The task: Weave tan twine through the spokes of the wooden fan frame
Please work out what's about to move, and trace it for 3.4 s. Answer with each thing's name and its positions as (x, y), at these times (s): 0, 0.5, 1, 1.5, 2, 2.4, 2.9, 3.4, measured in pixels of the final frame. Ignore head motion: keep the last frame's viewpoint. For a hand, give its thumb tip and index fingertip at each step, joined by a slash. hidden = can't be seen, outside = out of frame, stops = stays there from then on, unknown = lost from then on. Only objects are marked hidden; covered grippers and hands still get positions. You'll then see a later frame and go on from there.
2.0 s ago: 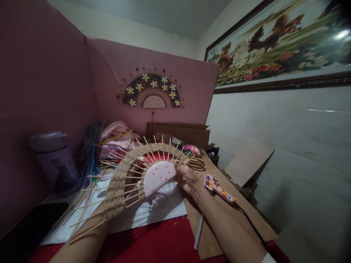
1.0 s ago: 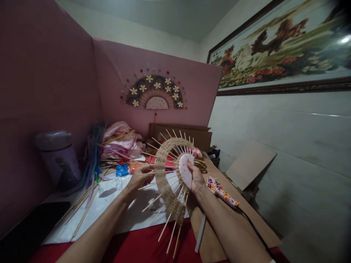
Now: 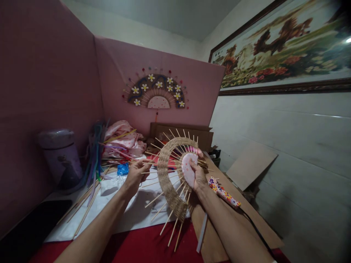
left hand: (153, 162)/(152, 163) (145, 157)/(147, 165) (148, 160)/(147, 159) (152, 164)/(153, 164) (151, 163)/(149, 169) (149, 161)/(146, 172) (150, 162)/(150, 163) (147, 161)/(147, 160)

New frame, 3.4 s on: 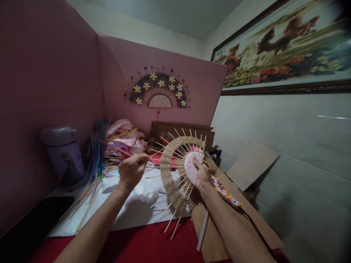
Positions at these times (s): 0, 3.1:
left hand: (148, 159)/(149, 158) (154, 159)/(157, 159)

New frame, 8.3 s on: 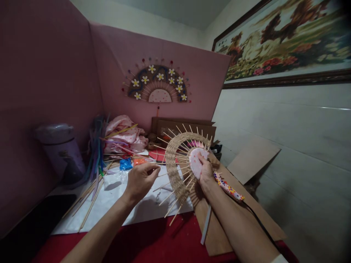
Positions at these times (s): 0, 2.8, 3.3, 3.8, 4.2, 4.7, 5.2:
twine-woven wooden fan frame: (186, 161) (192, 157) stops
left hand: (159, 169)/(161, 170) (169, 182)/(173, 178) (170, 179)/(170, 187) (168, 182)/(167, 185) (171, 188)/(172, 187) (169, 193)/(179, 186) (169, 186)/(169, 182)

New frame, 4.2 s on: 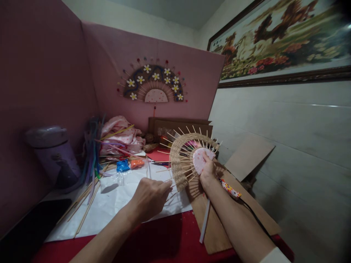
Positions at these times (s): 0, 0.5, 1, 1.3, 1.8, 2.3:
left hand: (169, 189)/(170, 188) (167, 194)/(177, 187) (167, 186)/(167, 182) (170, 193)/(174, 185) (170, 189)/(170, 191) (168, 182)/(163, 184)

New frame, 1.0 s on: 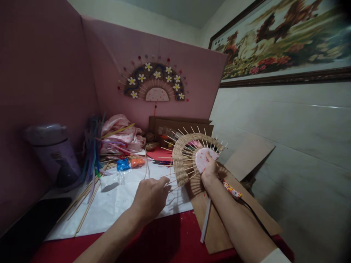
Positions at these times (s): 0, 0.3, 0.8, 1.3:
left hand: (168, 186)/(168, 181) (171, 192)/(175, 184) (171, 189)/(171, 190) (169, 182)/(164, 184)

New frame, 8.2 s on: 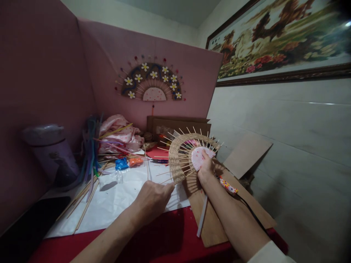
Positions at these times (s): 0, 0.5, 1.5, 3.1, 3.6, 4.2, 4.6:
left hand: (167, 190)/(168, 194) (168, 192)/(170, 194) (171, 195)/(175, 192) (167, 192)/(170, 192) (162, 190)/(171, 180) (160, 187)/(174, 177) (158, 186)/(168, 172)

